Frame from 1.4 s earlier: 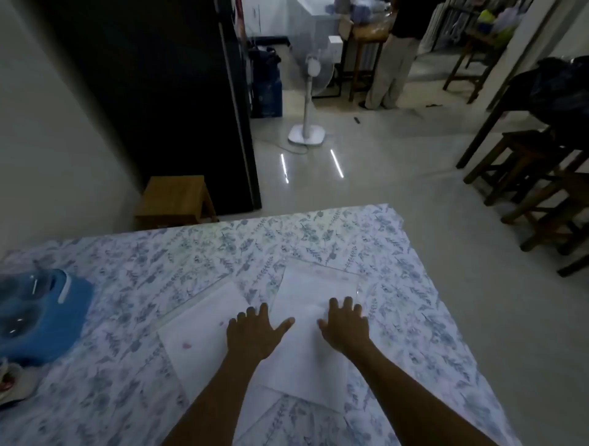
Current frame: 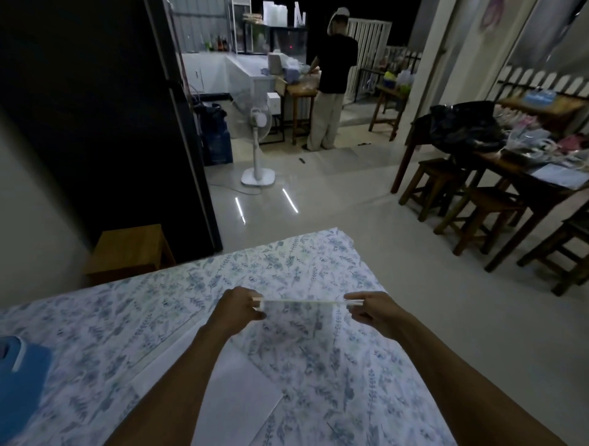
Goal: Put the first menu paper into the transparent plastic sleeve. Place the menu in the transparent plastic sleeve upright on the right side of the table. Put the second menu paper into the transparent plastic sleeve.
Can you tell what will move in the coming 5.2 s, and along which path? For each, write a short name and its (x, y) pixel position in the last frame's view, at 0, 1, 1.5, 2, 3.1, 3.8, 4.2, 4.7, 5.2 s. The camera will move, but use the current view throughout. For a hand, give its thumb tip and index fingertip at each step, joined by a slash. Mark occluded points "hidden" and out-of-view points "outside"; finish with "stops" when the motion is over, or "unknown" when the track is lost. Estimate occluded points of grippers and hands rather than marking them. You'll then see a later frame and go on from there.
Thai food menu in clear plastic stand: (307, 302) (310, 243) (321, 215) (317, 207) stops
Chinese food menu in clear plastic stand: (214, 391) (214, 391) (214, 391) (214, 391) (214, 391) (197, 405) (188, 351) (163, 308) (166, 295)
left hand: (263, 317)/(258, 313) (297, 263)/(279, 258) (310, 239)/(296, 236) (304, 232)/(291, 230) (235, 340)/(215, 342) outside (117, 401)/(117, 385) (109, 316)/(102, 326) (105, 289)/(100, 307)
right hand: (355, 312)/(346, 301) (336, 267)/(337, 264) (343, 238)/(348, 231) (339, 231)/(344, 225) (279, 323)/(283, 313) (240, 391)/(226, 378) (217, 325)/(208, 331) (196, 289)/(198, 286) (186, 276)/(190, 271)

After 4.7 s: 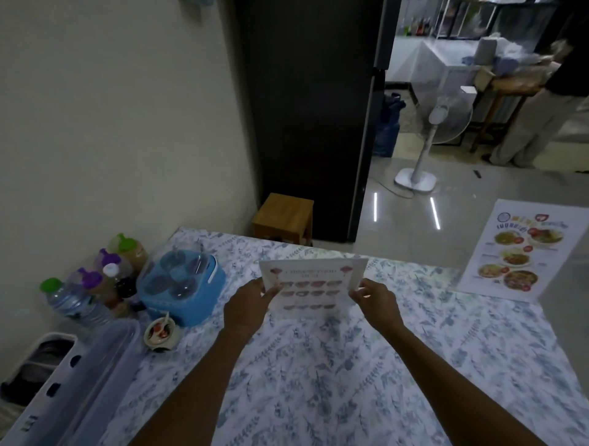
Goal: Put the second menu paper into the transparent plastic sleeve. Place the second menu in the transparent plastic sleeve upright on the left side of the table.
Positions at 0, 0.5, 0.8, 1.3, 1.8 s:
Chinese food menu in clear plastic stand: (311, 287) (322, 282) (324, 263) (236, 216) (211, 222)
left hand: (282, 281)/(271, 284) (282, 254)/(272, 266) (269, 230)/(262, 239) (189, 181)/(179, 189) (162, 187)/(154, 193)
right hand: (352, 290)/(352, 286) (343, 270)/(346, 266) (334, 253)/(335, 249) (238, 203)/(237, 200) (213, 204)/(214, 204)

